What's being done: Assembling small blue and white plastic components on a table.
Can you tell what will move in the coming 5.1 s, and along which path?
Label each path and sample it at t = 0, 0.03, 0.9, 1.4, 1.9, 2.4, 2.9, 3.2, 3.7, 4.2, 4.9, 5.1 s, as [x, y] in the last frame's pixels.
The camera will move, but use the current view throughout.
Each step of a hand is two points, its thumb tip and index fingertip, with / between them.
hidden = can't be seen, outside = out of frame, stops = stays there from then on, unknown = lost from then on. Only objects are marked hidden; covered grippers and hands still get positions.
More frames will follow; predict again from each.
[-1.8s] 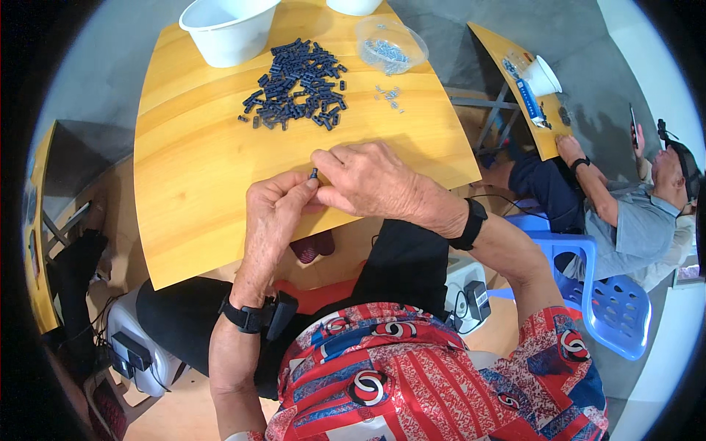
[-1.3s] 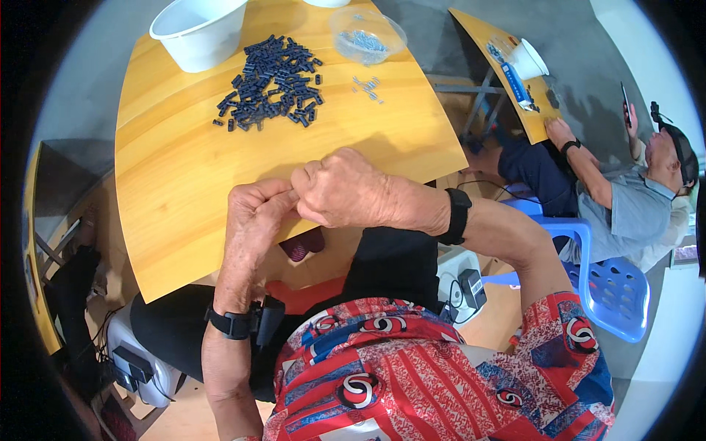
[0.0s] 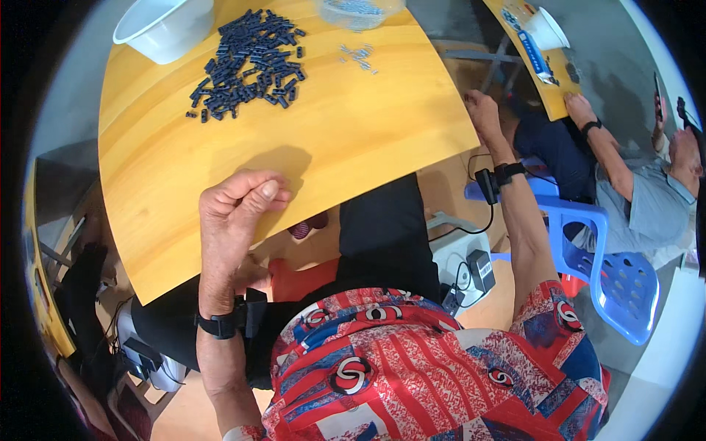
dark blue plastic socket: hidden hidden hidden hidden hidden [294, 99] [284, 112] [252, 161] [241, 165] stops
dark blue plastic plug: hidden hidden hidden [238, 119] [249, 124] [249, 124] [249, 124] [249, 124] [249, 124] [249, 124] [264, 146] [265, 165]
left hand: [270, 186]/[279, 180] [273, 185]/[282, 180] [285, 187]/[292, 181] [287, 188]/[295, 181] [257, 178]/[264, 171] [211, 170]/[218, 160] [239, 174]/[244, 165] [255, 170]/[255, 158] [245, 177]/[245, 161] stops
right hand: [461, 102]/[464, 90] [461, 105]/[465, 93] [268, 95]/[257, 92] [263, 101]/[251, 104] [298, 95]/[289, 87] [303, 103]/[304, 95] [296, 114]/[298, 106] [271, 163]/[268, 155] [264, 172]/[259, 161] [279, 111]/[271, 104] [275, 154]/[275, 150] [276, 169]/[274, 164]

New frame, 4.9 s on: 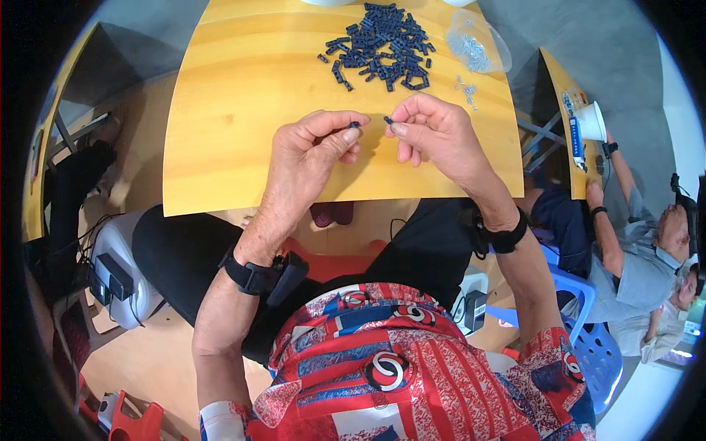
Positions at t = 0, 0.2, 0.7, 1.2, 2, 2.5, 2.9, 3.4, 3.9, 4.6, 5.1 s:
dark blue plastic socket: [354, 126] [359, 126] [368, 139] [387, 144] [385, 153] [388, 153] [388, 152] [391, 149] [394, 153] [386, 149] [388, 143]
dark blue plastic plug: [388, 120] [387, 135] [382, 135] [402, 137] [429, 117] [420, 118] [420, 118] hidden hidden hidden hidden
small silver metal insert: hidden hidden hidden hidden hidden hidden [445, 140] [414, 150] [402, 153] [394, 146] [390, 143]
left hand: [353, 135]/[363, 124] [358, 136]/[363, 123] [364, 146]/[368, 138] [381, 151]/[385, 146] [381, 159]/[383, 153] [383, 159]/[386, 155] [384, 158]/[387, 154] [385, 155]/[388, 150] [388, 158]/[390, 156] [384, 155]/[387, 151] [382, 147]/[386, 146]
right hand: [393, 131]/[391, 128] [394, 143]/[391, 139] [391, 136]/[384, 134] [411, 137]/[403, 137] [441, 123]/[443, 119] [473, 115]/[475, 109] [452, 137]/[448, 137] [420, 149]/[408, 140] [412, 150]/[406, 126] [398, 150]/[397, 132] [410, 152]/[405, 144]

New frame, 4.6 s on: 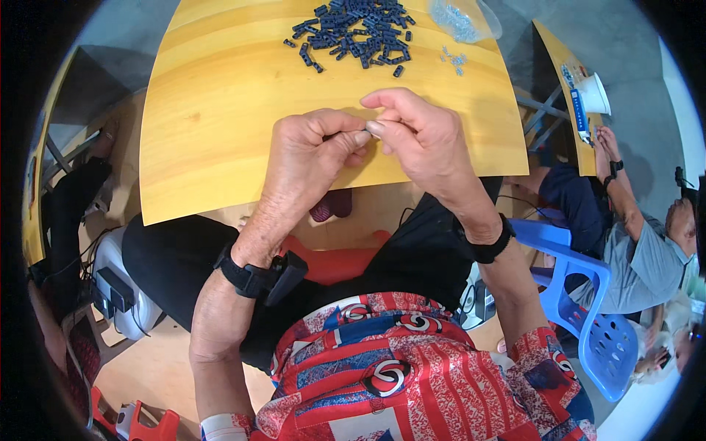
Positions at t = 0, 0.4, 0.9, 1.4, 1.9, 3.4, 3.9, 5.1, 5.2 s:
dark blue plastic plug: hidden hidden hidden hidden [382, 94] [386, 113] [367, 111] stops
small silver metal insert: [372, 126] [367, 122] [364, 121] [361, 119] [359, 119] [362, 121] [362, 118] hidden hidden
left hand: [363, 137]/[366, 132] [358, 128]/[364, 127] stops
right hand: [377, 129]/[373, 110] [390, 131]/[382, 121] [380, 141]/[379, 141] [381, 66]/[384, 60] [384, 94]/[380, 96] [390, 111]/[377, 107] [368, 109]/[366, 101] [364, 113]/[371, 112] [362, 112]/[369, 113]

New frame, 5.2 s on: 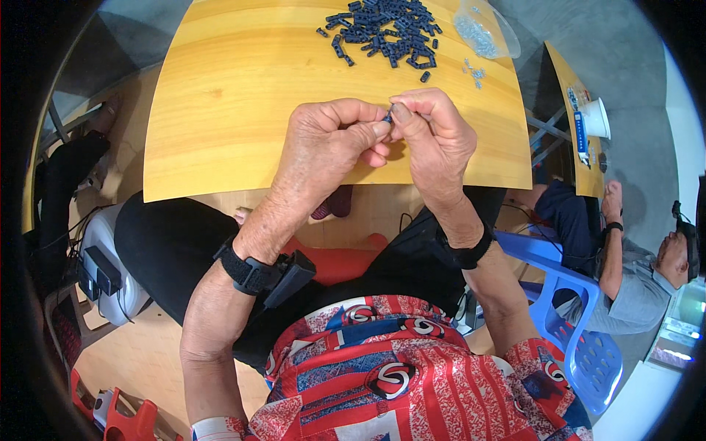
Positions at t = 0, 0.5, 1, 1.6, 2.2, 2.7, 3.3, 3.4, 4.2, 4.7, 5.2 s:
dark blue plastic socket: [387, 119] [382, 119] [384, 116] [389, 122] [391, 124] [390, 118] [390, 122] [388, 120] [456, 121] [497, 125] hidden
dark blue plastic plug: [390, 111] [385, 114] [388, 109] [392, 116] [394, 117] [393, 112] [394, 119] [392, 118] [462, 120] [503, 124] hidden
left hand: [384, 125]/[390, 125] [381, 125]/[387, 126] [380, 121]/[387, 118] [381, 127]/[385, 122] [383, 124]/[391, 130] [384, 124]/[390, 130] [384, 128]/[390, 135] [385, 127]/[390, 135] [374, 148]/[388, 153] [378, 117]/[381, 125] [375, 125]/[383, 124]
right hand: [394, 112]/[400, 113] [392, 118]/[394, 119] [401, 112]/[390, 108] [389, 142]/[403, 126] [389, 142]/[409, 133] [388, 140]/[412, 130] [391, 138]/[409, 132] [391, 137]/[409, 131] [377, 165]/[401, 158] [496, 136]/[503, 126] [504, 147]/[505, 140]

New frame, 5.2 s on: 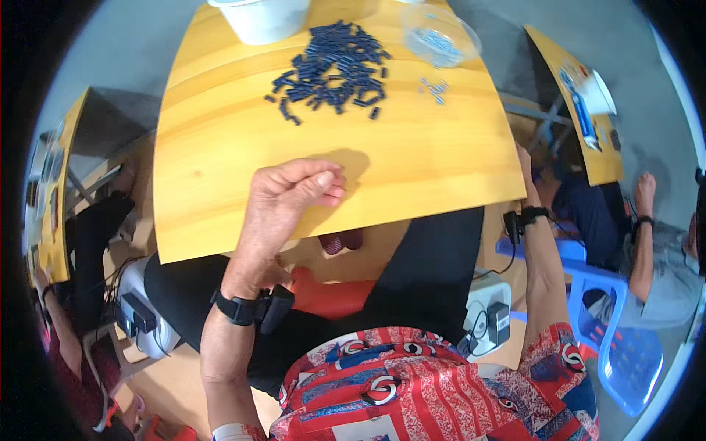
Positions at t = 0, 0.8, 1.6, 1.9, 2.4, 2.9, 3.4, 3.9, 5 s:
dark blue plastic plug: hidden [306, 106] [378, 104] [397, 139] [384, 143] [382, 142] [381, 140] [382, 140] hidden
dark blue plastic socket: hidden hidden [337, 109] [340, 106] [333, 141] [340, 163] [327, 162] [322, 159] [331, 164]
left hand: [322, 176]/[333, 172] [309, 169]/[320, 163] [322, 121]/[325, 107] [338, 115]/[335, 106] [325, 146]/[326, 137] [333, 167]/[335, 159] [324, 168]/[330, 156] [313, 161]/[318, 150] [323, 171]/[329, 162]
right hand: [499, 148]/[500, 140] [319, 101]/[319, 100] [391, 105]/[395, 103] [406, 140]/[407, 137] [386, 149]/[392, 142] [387, 146]/[392, 140] [388, 148]/[389, 137] [420, 87]/[425, 84] [339, 166]/[335, 155]

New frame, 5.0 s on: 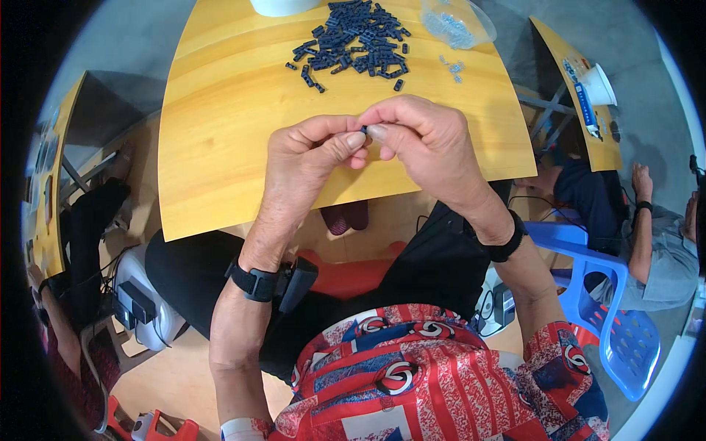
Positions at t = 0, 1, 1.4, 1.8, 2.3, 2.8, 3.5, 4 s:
small silver metal insert: [368, 129] [374, 129] [376, 129] [382, 120] [381, 120] [367, 127] [363, 129] [361, 130]
right hand: [374, 132]/[369, 121] [387, 132]/[371, 112] [389, 130]/[374, 118] [390, 124]/[372, 119] [386, 118]/[377, 118] [371, 126]/[372, 125] [374, 146]/[366, 138] [382, 131]/[373, 126]

